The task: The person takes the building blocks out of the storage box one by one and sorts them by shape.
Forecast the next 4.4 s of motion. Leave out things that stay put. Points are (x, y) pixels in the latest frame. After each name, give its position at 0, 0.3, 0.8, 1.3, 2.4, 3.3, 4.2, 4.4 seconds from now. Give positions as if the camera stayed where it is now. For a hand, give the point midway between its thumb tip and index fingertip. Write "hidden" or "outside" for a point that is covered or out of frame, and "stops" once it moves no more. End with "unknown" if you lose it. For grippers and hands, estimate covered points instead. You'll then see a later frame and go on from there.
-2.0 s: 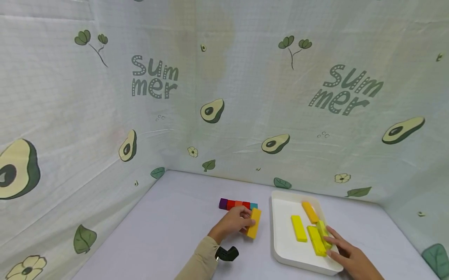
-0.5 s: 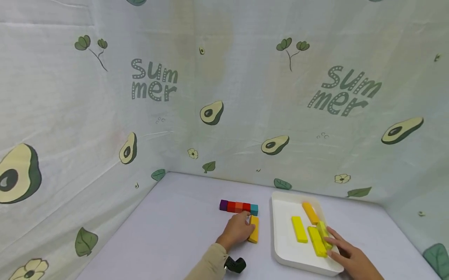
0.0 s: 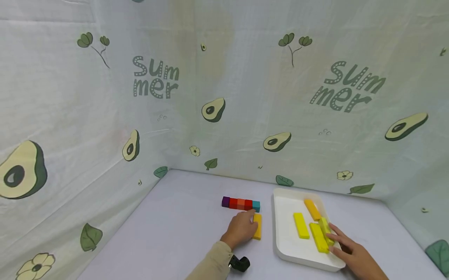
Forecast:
orange rectangular block: (257, 226) (258, 227) (257, 224) (247, 225) stops
left hand: (259, 222) (260, 223) (259, 222) (266, 213) (301, 222) (306, 224) (307, 229) (306, 230)

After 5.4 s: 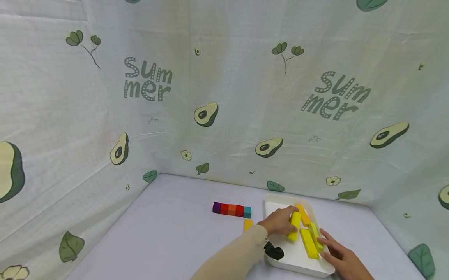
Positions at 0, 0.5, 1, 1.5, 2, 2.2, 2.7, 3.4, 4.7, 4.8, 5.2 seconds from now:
yellow rectangular block: (295, 226) (293, 222) (287, 224) (281, 221) (273, 221) (270, 223) (264, 228) (249, 222) (239, 228) stops
left hand: (302, 225) (300, 220) (294, 220) (288, 217) (279, 217) (275, 219) (269, 223) (254, 217) (242, 222) stops

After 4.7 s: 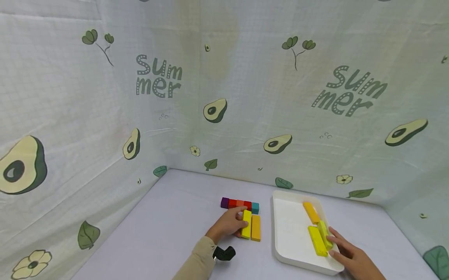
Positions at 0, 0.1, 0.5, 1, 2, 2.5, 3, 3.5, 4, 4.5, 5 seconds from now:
left hand: (249, 218) (249, 218) (249, 219) (249, 220) (249, 222) (250, 224) (249, 218) (277, 215) (299, 218) (315, 234) (316, 239)

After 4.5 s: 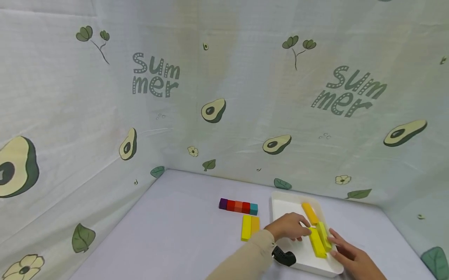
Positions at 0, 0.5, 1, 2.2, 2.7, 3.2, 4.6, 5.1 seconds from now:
yellow rectangular block: (317, 243) (317, 243) hidden (317, 243) (316, 241) (309, 237) (295, 221) (292, 221)

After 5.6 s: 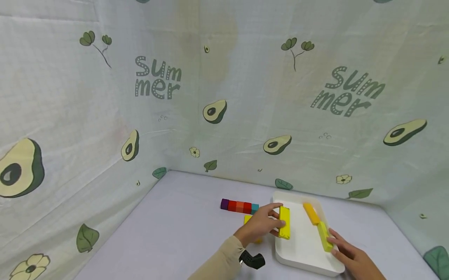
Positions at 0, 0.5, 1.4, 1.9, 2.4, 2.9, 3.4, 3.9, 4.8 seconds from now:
yellow rectangular block: (284, 222) (275, 223) (257, 223) (243, 220) (238, 221) (239, 225) stops
left hand: (288, 217) (278, 217) (259, 217) (246, 215) (240, 216) stops

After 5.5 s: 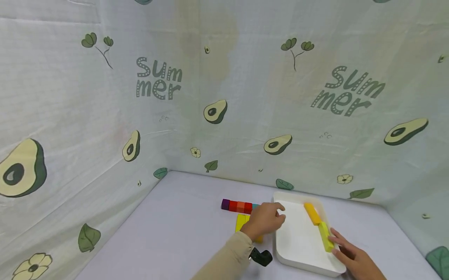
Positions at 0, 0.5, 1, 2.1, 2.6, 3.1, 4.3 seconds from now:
left hand: (289, 217) (313, 226) (326, 232) (331, 231) (332, 230) unknown

